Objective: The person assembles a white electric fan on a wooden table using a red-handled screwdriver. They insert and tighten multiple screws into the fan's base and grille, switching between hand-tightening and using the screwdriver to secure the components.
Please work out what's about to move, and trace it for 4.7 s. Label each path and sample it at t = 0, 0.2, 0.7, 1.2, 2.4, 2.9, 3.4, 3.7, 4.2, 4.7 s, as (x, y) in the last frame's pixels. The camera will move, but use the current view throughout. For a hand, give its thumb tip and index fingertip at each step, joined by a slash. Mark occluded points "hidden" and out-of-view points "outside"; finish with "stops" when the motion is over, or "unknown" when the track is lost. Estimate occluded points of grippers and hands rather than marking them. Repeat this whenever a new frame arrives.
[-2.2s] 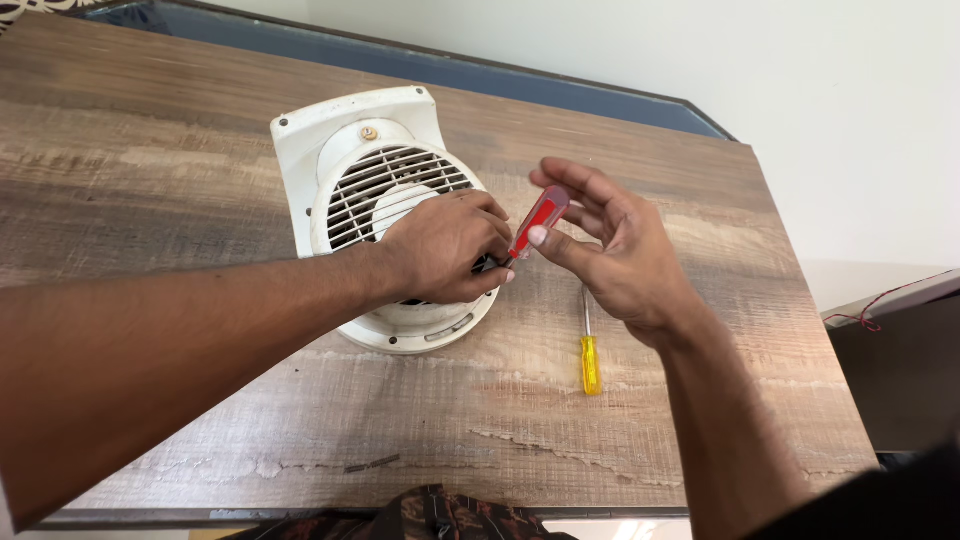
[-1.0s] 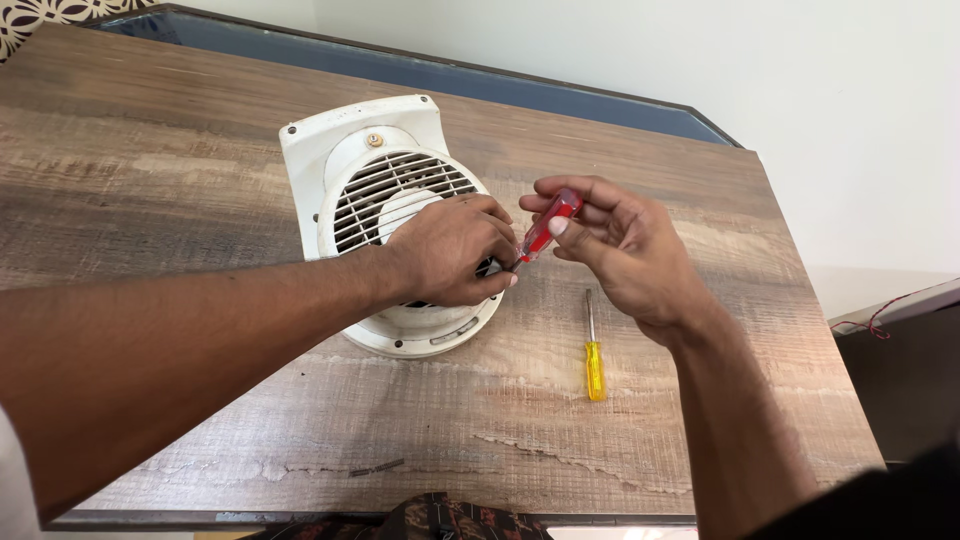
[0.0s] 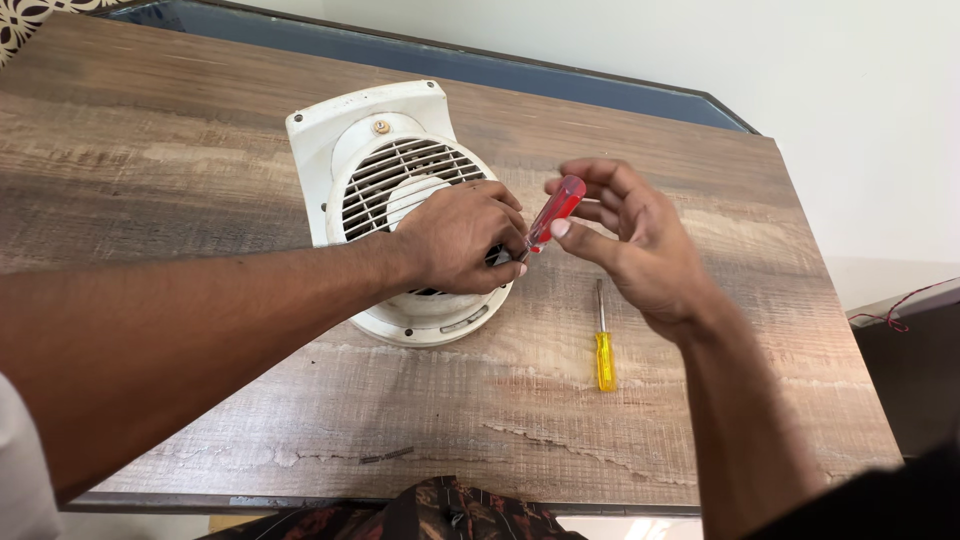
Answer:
red-handled screwdriver: (547, 219) (546, 220) (547, 210) (543, 211) (576, 221) (590, 269) (602, 292) (594, 304) (603, 326) (583, 316)
left hand: (522, 271)/(510, 264) (519, 271)/(508, 262) (526, 269)/(503, 253) (526, 265)/(505, 254) (495, 288)/(518, 261) (536, 252)/(540, 243) (594, 290)/(592, 297) (577, 337)/(584, 314) (569, 359)/(586, 319) (571, 346)/(573, 312)
right hand: (552, 231)/(562, 181) (555, 230)/(543, 195) (516, 208)/(541, 214) (528, 226)/(532, 202) (566, 223)/(574, 198) (580, 279)/(595, 248) (587, 325)/(613, 270) (593, 355)/(605, 311) (589, 370)/(596, 338) (577, 347)/(585, 330)

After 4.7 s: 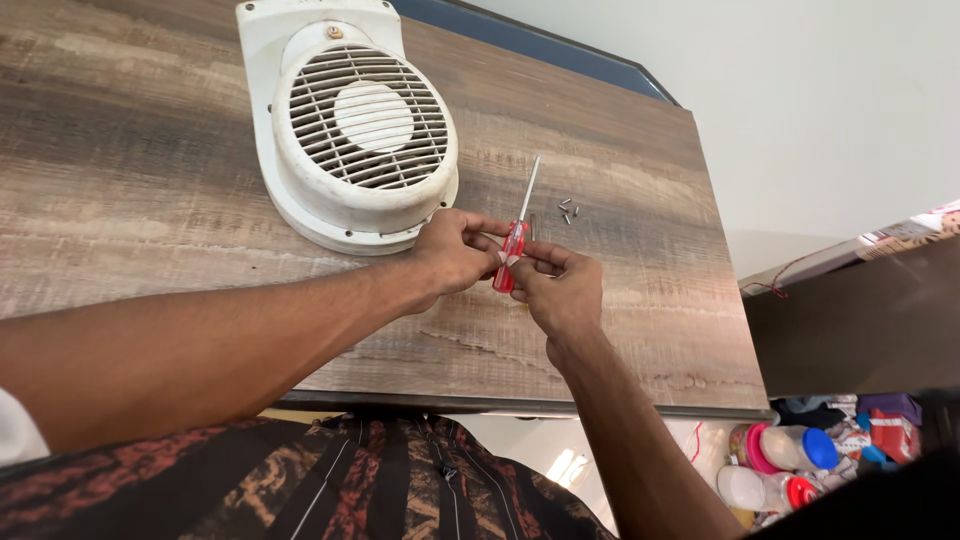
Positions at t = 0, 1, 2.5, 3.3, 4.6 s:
red-handled screwdriver: (518, 234) (558, 197) (340, 261) stops
left hand: (505, 261)/(510, 235) (500, 256)/(508, 224) (562, 214)/(563, 205) stops
right hand: (510, 261)/(520, 252) (512, 243)/(517, 238) (586, 226)/(585, 220) (578, 225)/(582, 215) (578, 213)/(576, 210)

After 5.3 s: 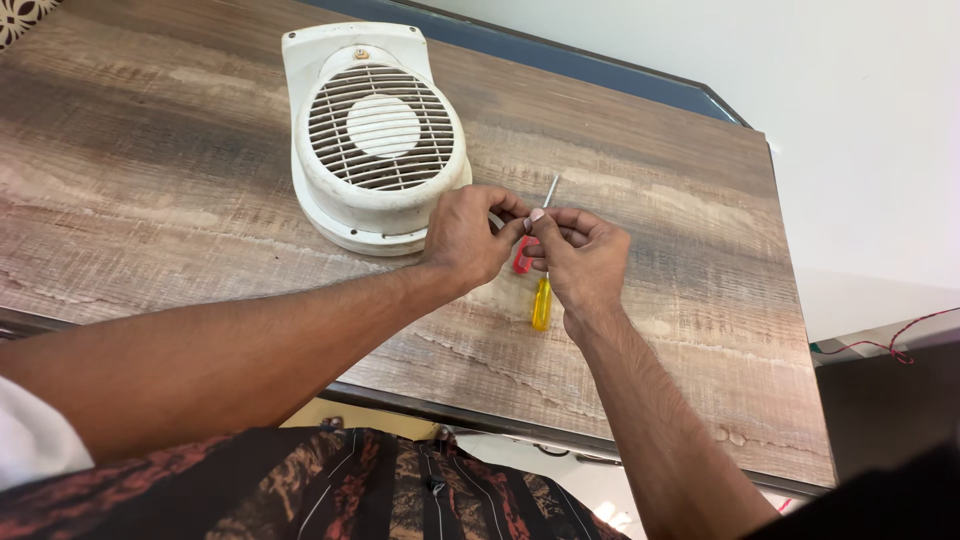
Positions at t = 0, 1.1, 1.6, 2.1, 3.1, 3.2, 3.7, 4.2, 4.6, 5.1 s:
white electric fan: (377, 137) (365, 156) (378, 141) stops
small metal screw: (526, 224) (366, 242) (356, 238) (361, 238) stops
left hand: (526, 225)/(525, 219) (319, 239)/(312, 244) (345, 238)/(345, 251) stops
right hand: (537, 217)/(534, 219) (366, 242)/(379, 234) (361, 243)/(374, 236) (365, 242)/(374, 233) (365, 242)/(374, 242) stops

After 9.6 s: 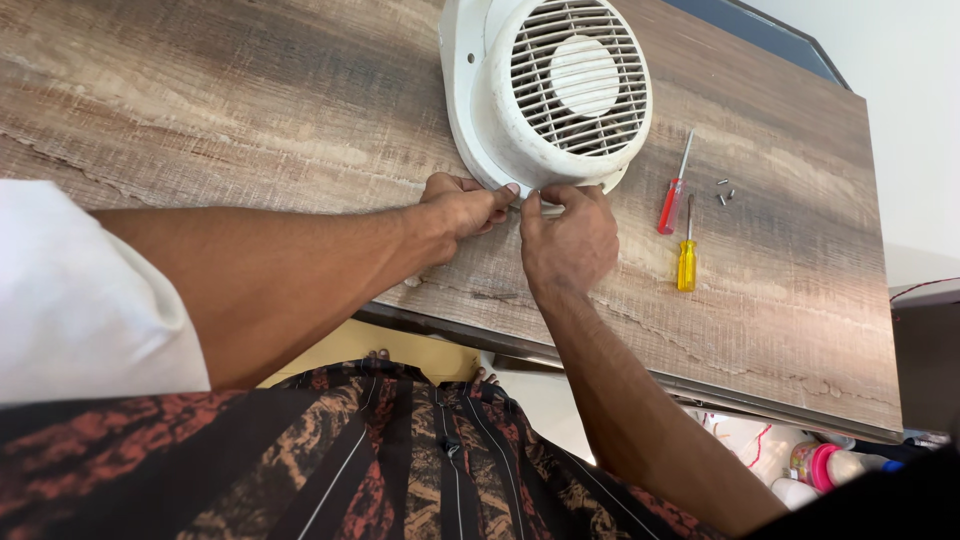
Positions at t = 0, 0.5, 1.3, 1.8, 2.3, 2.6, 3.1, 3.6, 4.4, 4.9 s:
red-handled screwdriver: (675, 185) (675, 185) (675, 185) (675, 185) (675, 185) (671, 204) (726, 194) (788, 126) (717, 117) (717, 115)
white electric fan: (546, 91) (551, 93) (536, 88) (546, 94) (539, 96) (539, 96) (539, 96) (572, 95) (555, 84) (557, 84)
small metal screw: hidden hidden (590, 182) (590, 182) (590, 182) (590, 182) (590, 182) (590, 182) (590, 182) (616, 177)
left hand: (516, 193)/(501, 208) (516, 193)/(500, 206) (539, 191)/(519, 212) (563, 187)/(554, 207) (639, 196)/(621, 191) (655, 219)/(643, 213) (710, 191)/(703, 196) (615, 176)/(645, 109) (578, 190)/(640, 108) (582, 190)/(643, 107)
right hand: (531, 200)/(546, 201) (530, 197)/(544, 205) (575, 213)/(580, 188) (609, 210)/(614, 183) (667, 214)/(664, 209) (662, 223)/(661, 213) (701, 220)/(713, 178) (795, 94)/(804, 73) (732, 89)/(738, 64) (725, 93)/(732, 69)

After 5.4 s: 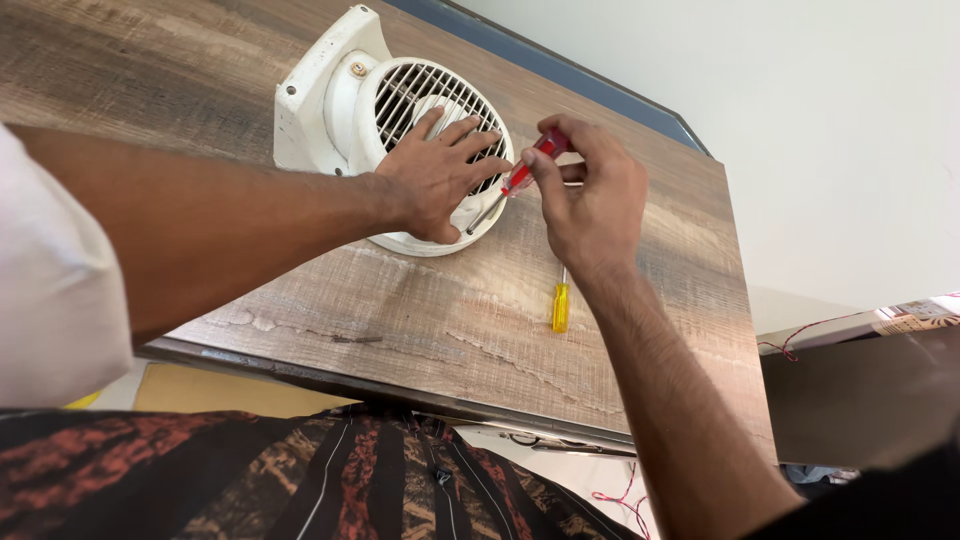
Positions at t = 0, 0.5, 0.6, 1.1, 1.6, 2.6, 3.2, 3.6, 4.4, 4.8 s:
left hand: (455, 243)/(505, 167) (491, 232)/(483, 218) (492, 231)/(484, 217) (490, 222)/(495, 202) (493, 221)/(500, 203) (493, 227)/(482, 215) (498, 224)/(486, 213) (490, 229)/(489, 211) (487, 232)/(487, 218) (491, 231)/(485, 219)
right hand: (533, 153)/(543, 132) (515, 136)/(555, 163) (512, 135)/(553, 163) (519, 135)/(561, 160) (539, 164)/(555, 154) (536, 171)/(537, 142) (530, 145)/(558, 170) (531, 168)/(530, 125) (528, 167)/(558, 179) (523, 166)/(562, 170)

